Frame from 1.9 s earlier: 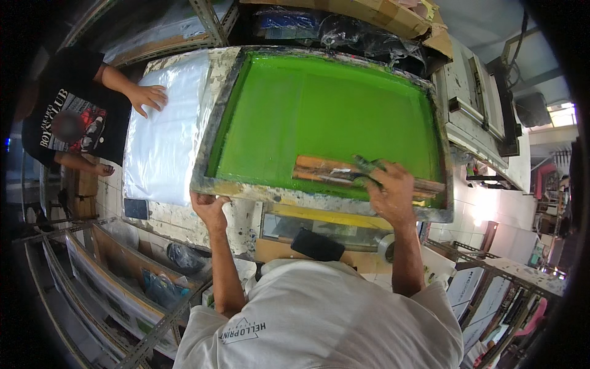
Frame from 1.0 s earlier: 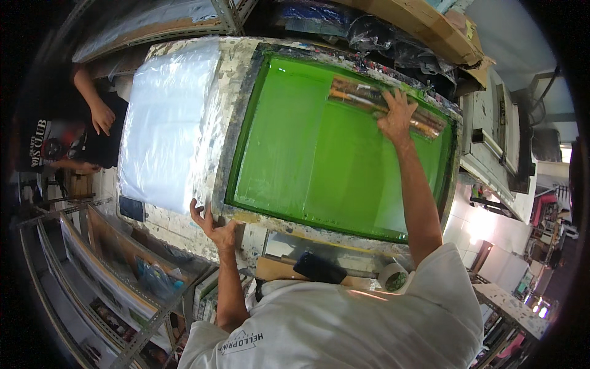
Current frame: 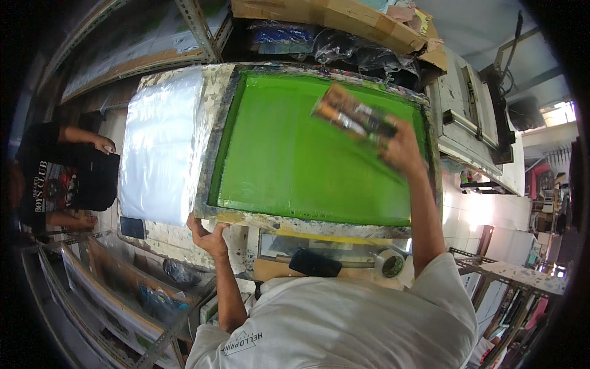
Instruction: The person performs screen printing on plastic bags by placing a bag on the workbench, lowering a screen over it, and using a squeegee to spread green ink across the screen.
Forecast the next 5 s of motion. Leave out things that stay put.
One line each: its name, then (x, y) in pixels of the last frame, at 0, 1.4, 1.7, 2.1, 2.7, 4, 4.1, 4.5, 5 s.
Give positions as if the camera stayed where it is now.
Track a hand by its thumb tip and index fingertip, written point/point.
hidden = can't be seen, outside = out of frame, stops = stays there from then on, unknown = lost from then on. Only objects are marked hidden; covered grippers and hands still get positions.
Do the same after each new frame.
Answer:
screen printing frame with green mesh: (318, 148) (320, 56) (324, 50) (322, 51) (322, 51) (348, 57) (342, 57) (339, 56) (345, 55)
wooden squeegee: (371, 127) (403, 10) (387, 13) (391, 19) (392, 21) (472, 64) (466, 64) hidden hidden
clear plastic bag: hidden (237, 159) (174, 164) (161, 160) (120, 191) hidden hidden hidden hidden
clear plastic bag: (161, 149) hidden hidden hidden (169, 147) (340, 155) stops
left hand: (225, 218)/(197, 208) (165, 184)/(165, 187) (126, 212)/(126, 214) (148, 213)/(138, 217) (187, 202)/(181, 201) (364, 199)/(378, 178) unknown
right hand: (375, 138)/(373, 121) (430, 36)/(429, 13) (435, 36)/(433, 12) (442, 37)/(441, 15) (441, 39)/(437, 12) (441, 31)/(431, 21) (435, 31)/(423, 27) (426, 27)/(416, 31) (429, 24)/(417, 12)

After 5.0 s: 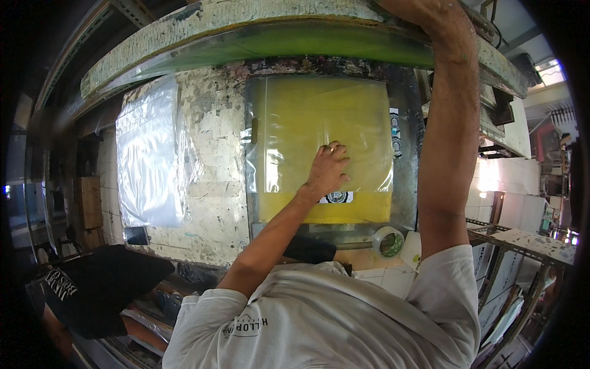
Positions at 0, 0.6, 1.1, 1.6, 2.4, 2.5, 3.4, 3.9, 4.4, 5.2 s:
screen printing frame with green mesh: (304, 33) (309, 32) (295, 32) (287, 32) (290, 130) (291, 129) (297, 128) stops
wooden squeegee: hidden hidden hidden outside (333, 102) (333, 92) (342, 185) (339, 168) (329, 75) (341, 58)
left hand: (347, 179)/(348, 162) (375, 178)/(380, 164) (313, 163)/(309, 160) (282, 161)/(272, 156) (222, 215)/(194, 205) (223, 215)/(195, 206) (227, 212)/(200, 200) (227, 212)/(202, 203) (224, 217)/(200, 209) (217, 217)/(195, 210)
right hand: outside outside outside outside (337, 109)/(329, 91) (335, 98)/(327, 81) (341, 195)/(337, 182) (335, 184)/(330, 159) (327, 87)/(323, 63) (343, 63)/(338, 51)

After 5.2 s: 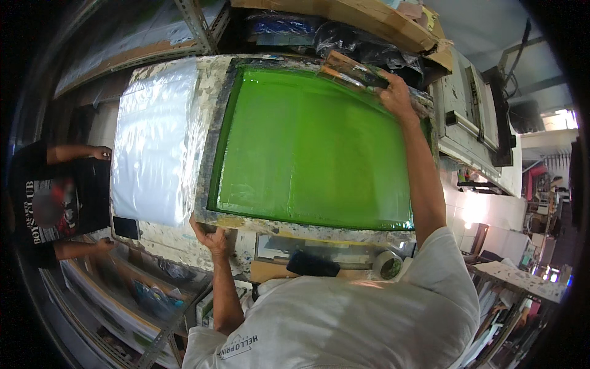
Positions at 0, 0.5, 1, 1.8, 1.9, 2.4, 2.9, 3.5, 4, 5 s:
screen printing frame with green mesh: (318, 148) (336, 140) (342, 73) (326, 145) (322, 148) (317, 144) (317, 144) (318, 145) (328, 137) (339, 44)
wooden squeegee: (376, 83) (388, 191) (439, 74) (385, 202) (370, 205) (353, 175) (357, 92) (370, 80) (388, 193) (454, 30)
clear plastic bag: hidden hidden (366, 185) hidden hidden hidden hidden hidden hidden (313, 162)
left hand: (221, 221)/(196, 210) (191, 197)/(152, 187) (265, 189)/(241, 177) (206, 204)/(174, 181) (219, 216)/(192, 195) (229, 221)/(204, 208) (228, 224)/(202, 211) (225, 222)/(202, 210) (191, 200)/(160, 190) (225, 172)/(223, 172)
right hand: (378, 89)/(374, 76) (384, 204)/(381, 176) (448, 85)/(439, 47) (379, 210)/(381, 190) (365, 214)/(365, 197) (345, 188)/(345, 164) (349, 100)/(352, 75) (369, 85)/(367, 69) (386, 194)/(384, 168) (460, 35)/(439, 11)

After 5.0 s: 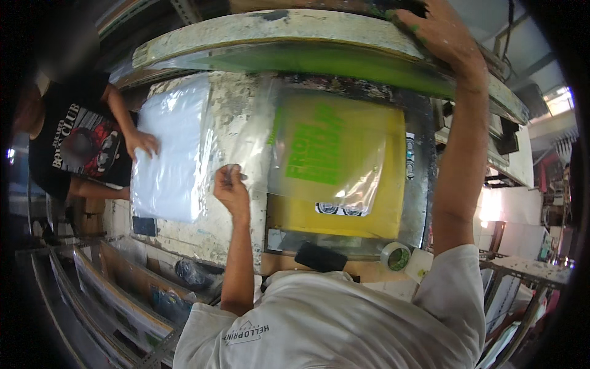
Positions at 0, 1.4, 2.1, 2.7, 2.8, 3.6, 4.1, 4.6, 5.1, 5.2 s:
screen printing frame with green mesh: (332, 51) (327, 47) (336, 52) (339, 53) (337, 53) (336, 54) (319, 101) (322, 145) stops
wooden squeegee: (396, 11) (381, 2) hidden hidden hidden hidden (382, 93) (359, 198) (355, 142) (356, 126)
clear plastic bag: (309, 148) (99, 194) (99, 194) hidden hidden hidden hidden hidden hidden hidden
clear plastic bag: (171, 149) (179, 155) (335, 144) (342, 150) (342, 150) (344, 149) (337, 171) stops
left hand: (236, 167)/(234, 167) (217, 171)/(213, 161) (351, 182)/(359, 158) (368, 195)/(376, 173) (369, 195)/(377, 172) (336, 198)/(330, 177) (220, 164)/(195, 143) (240, 214)/(218, 198) (238, 217)/(217, 205) (238, 217)/(217, 205)
right hand: (399, 13)/(384, 0) (415, 9)/outside (395, 4)/outside (390, 2)/outside (390, 4)/outside (392, 7)/outside (383, 109)/(387, 83) (352, 205)/(348, 187) (352, 154)/(348, 130) (353, 137)/(350, 112)

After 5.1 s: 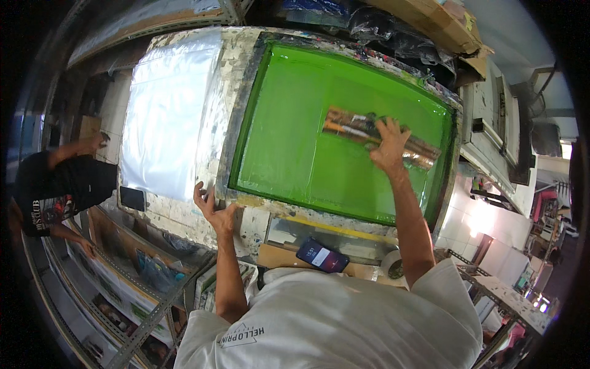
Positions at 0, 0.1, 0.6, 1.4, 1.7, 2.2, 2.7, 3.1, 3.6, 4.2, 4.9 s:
screen printing frame with green mesh: (341, 129) (341, 129) (341, 129) (346, 131) (365, 110) (379, 40) (362, 28) (356, 26) (360, 22) (359, 25) (381, 38)
wooden squeegee: (381, 137) (385, 119) (392, 76) (404, 169) (446, 166) (504, 56) (473, 13) (463, 12) (468, 12) (474, 11) hidden
clear plastic bag: (384, 205) (384, 205) (384, 205) (384, 205) (384, 205) (370, 150) (297, 150) (200, 155) (109, 150) (109, 150) hidden
clear plastic bag: (171, 118) (171, 118) (171, 118) (171, 118) (171, 118) (171, 118) (171, 118) (175, 115) (180, 112) (249, 143) (362, 138)
left hand: (238, 201)/(216, 185) (239, 202)/(216, 185) (237, 200)/(214, 185) (221, 194)/(193, 181) (183, 147)/(146, 137) (291, 176)/(285, 172) (200, 153)/(199, 154) (134, 190)/(128, 193) (189, 173)/(182, 169) (266, 164)/(261, 139) (365, 186)/(379, 161)
right hand: (374, 149)/(376, 121) (379, 130)/(381, 103) (392, 80)/(388, 59) (407, 176)/(404, 155) (433, 187)/(446, 150) (507, 61)/(491, 27) (500, 42)/(494, 17) (499, 39)/(497, 15) (504, 43)/(501, 15) (502, 38)/(488, 12) (510, 40)/(487, 25)

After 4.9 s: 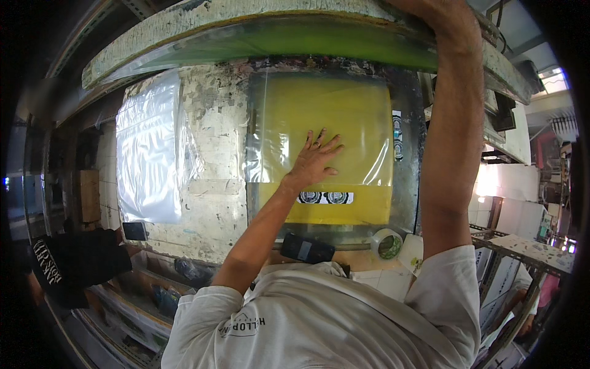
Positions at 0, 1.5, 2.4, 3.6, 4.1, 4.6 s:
screen printing frame with green mesh: (309, 33) (305, 31) (305, 31) (294, 101) (301, 126) (302, 130)
wooden squeegee: hidden hidden hidden (343, 131) (341, 186) (338, 110)
clear plastic bag: (320, 129) (320, 134) (320, 135) (299, 191) hidden hidden
left hand: (336, 174)/(343, 147) (327, 180)/(327, 144) (325, 182)/(323, 140) (176, 181)/(146, 162) (226, 210)/(201, 198) (225, 213)/(200, 203)
right hand: outside outside outside (342, 143)/(348, 117) (334, 195)/(328, 176) (338, 122)/(330, 95)

